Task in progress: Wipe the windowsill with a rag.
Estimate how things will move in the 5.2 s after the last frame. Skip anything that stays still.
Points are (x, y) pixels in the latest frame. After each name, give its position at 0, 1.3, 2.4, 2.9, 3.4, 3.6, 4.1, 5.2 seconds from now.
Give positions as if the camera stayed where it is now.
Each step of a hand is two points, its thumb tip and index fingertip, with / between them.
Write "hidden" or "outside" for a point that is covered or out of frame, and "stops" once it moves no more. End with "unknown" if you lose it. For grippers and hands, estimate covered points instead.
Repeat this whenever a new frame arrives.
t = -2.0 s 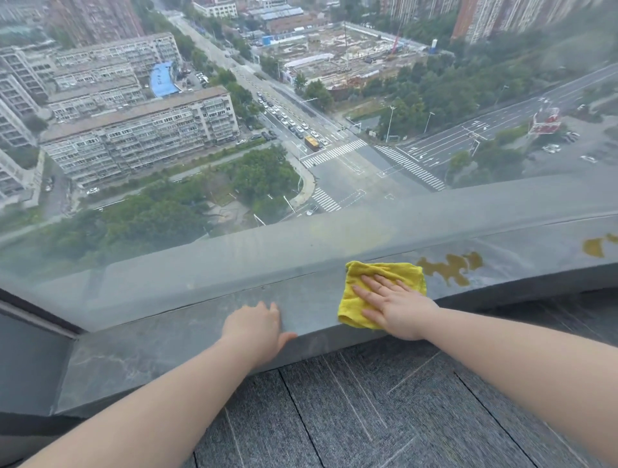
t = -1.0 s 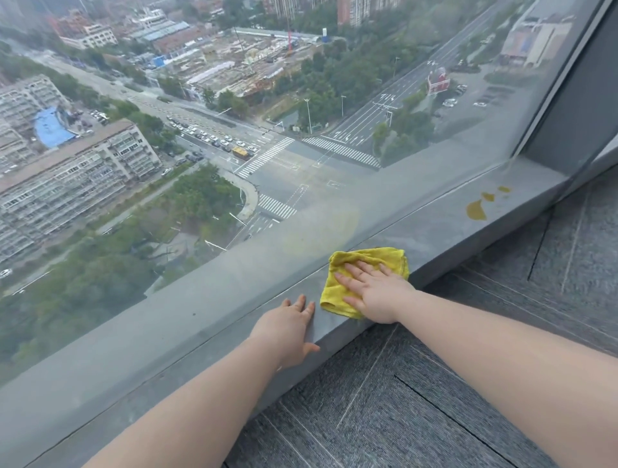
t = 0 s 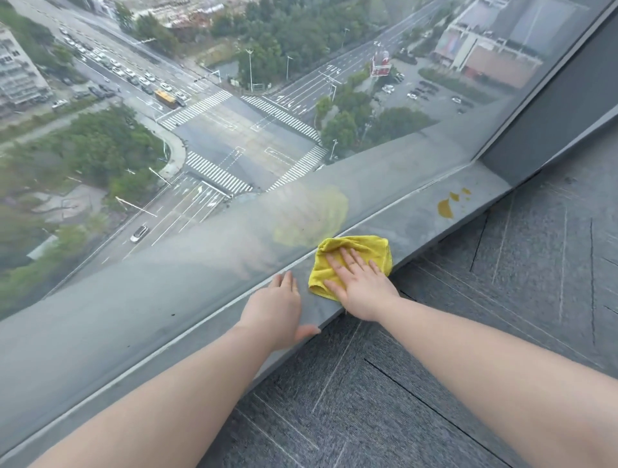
yellow rag: (350, 264) (359, 259) (451, 206) (450, 207) (457, 196) (467, 187) (485, 184) (533, 190)
left hand: (320, 325)/(296, 269) (322, 330)/(295, 273) (427, 248)/(413, 215) (424, 249)/(410, 216) (447, 221)/(425, 208) (452, 210)/(430, 203) (453, 209)/(438, 186) (460, 175)/(458, 180)
right hand: (326, 280)/(328, 252) (337, 280)/(335, 252) (433, 216)/(431, 196) (435, 217)/(432, 197) (438, 204)/(439, 185) (448, 190)/(451, 176) (470, 190)/(472, 178) (554, 174)/(543, 186)

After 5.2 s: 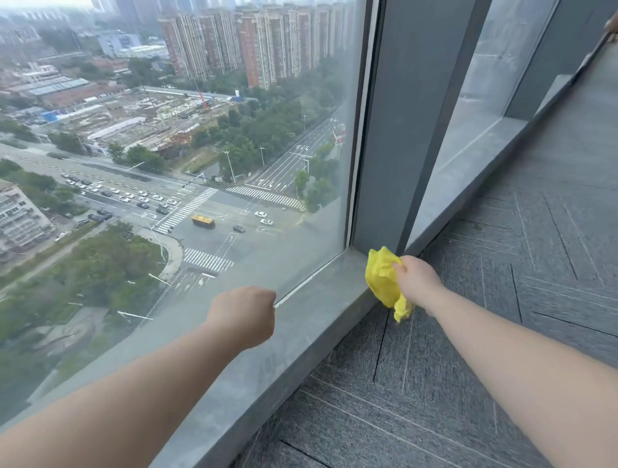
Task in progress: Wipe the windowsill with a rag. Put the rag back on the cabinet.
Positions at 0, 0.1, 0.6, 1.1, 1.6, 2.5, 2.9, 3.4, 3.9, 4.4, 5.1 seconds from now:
yellow rag: (386, 281) (389, 272) (341, 77) hidden hidden hidden hidden hidden hidden hidden hidden
left hand: (266, 305)/(262, 312) (254, 299)/(252, 304) unknown
right hand: (397, 261)/(397, 273) (394, 252)/(393, 267) outside/(362, 71) unknown

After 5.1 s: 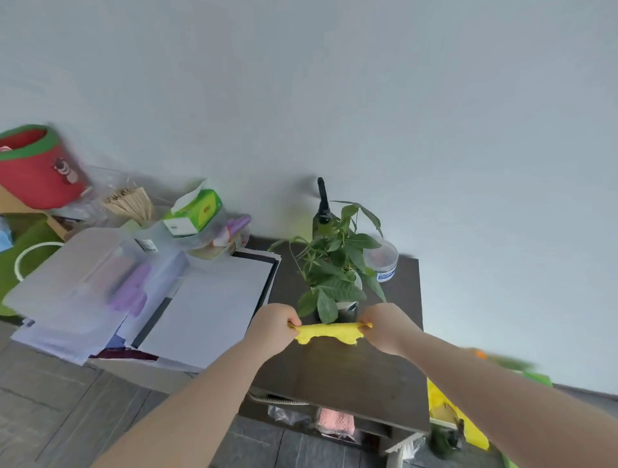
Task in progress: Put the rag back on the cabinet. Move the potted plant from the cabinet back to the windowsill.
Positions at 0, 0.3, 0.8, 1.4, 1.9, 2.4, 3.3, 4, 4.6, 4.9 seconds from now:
yellow rag: (329, 333) (329, 354) (325, 370) (326, 368) (326, 368) (326, 368) hidden hidden hidden hidden
potted plant: (335, 270) (335, 270) (335, 270) (335, 270) (356, 265) (487, 243) hidden hidden hidden hidden
left hand: (296, 325)/(299, 322) (301, 363)/(306, 356) (304, 396)/(286, 390) (326, 322)/(313, 279) (337, 305)/(338, 286) (451, 289)/(449, 267) unknown
right hand: (371, 323)/(371, 332) (365, 373)/(361, 377) (354, 392)/(357, 387) (342, 324)/(360, 296) (353, 310)/(359, 289) (479, 306)/(481, 286) unknown

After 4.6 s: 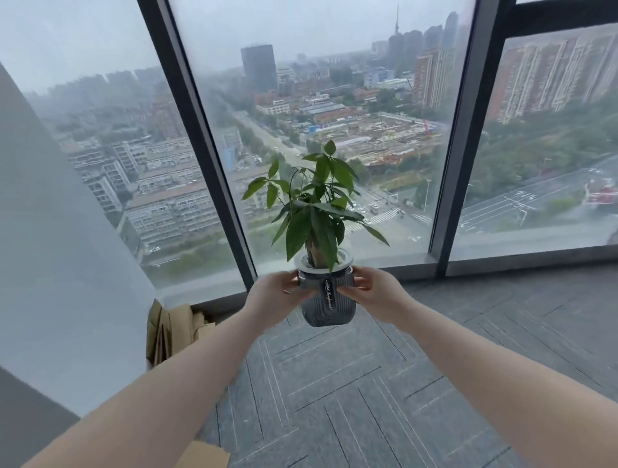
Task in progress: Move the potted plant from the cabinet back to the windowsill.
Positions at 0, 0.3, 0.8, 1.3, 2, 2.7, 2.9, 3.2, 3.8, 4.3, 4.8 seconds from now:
potted plant: (323, 248) (341, 207) (374, 169) (380, 163) (374, 198) (377, 238) (380, 240) stops
left hand: (319, 289)/(310, 282) (337, 238)/(331, 234) (371, 192)/(366, 192) (378, 181)/(373, 180) (372, 214)/(370, 212) (375, 250)/(373, 246) (377, 252)/(374, 250) (376, 256)/(375, 256) (373, 258)/(374, 258) (372, 263)/(369, 258) (364, 233)/(362, 234)
right hand: (339, 288)/(340, 274) (353, 236)/(352, 228) (381, 192)/(383, 190) (386, 182)/(386, 181) (380, 214)/(380, 211) (381, 251)/(381, 246) (384, 254)/(384, 248) (384, 257)/(384, 252) (383, 257)/(384, 253) (385, 262)/(389, 261) (386, 232)/(390, 236)

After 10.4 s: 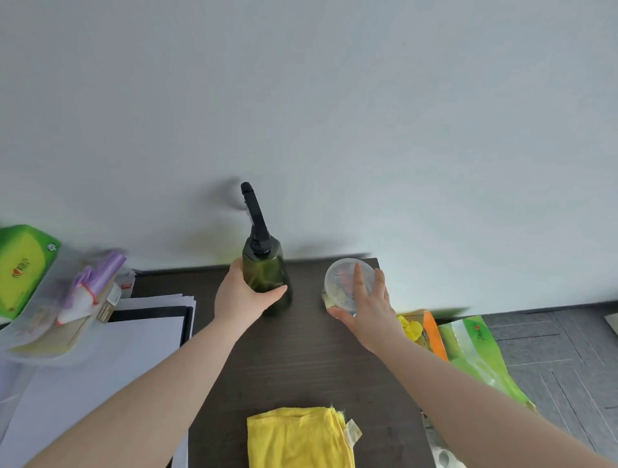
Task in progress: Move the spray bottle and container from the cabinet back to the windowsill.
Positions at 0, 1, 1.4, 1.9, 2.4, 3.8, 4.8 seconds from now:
green spray bottle: (263, 261) outside outside outside hidden hidden hidden
round clear plastic container: (349, 286) outside outside hidden hidden hidden hidden
left hand: (285, 285)/(256, 260) outside outside outside unknown
right hand: (330, 305)/(358, 260) outside outside unknown

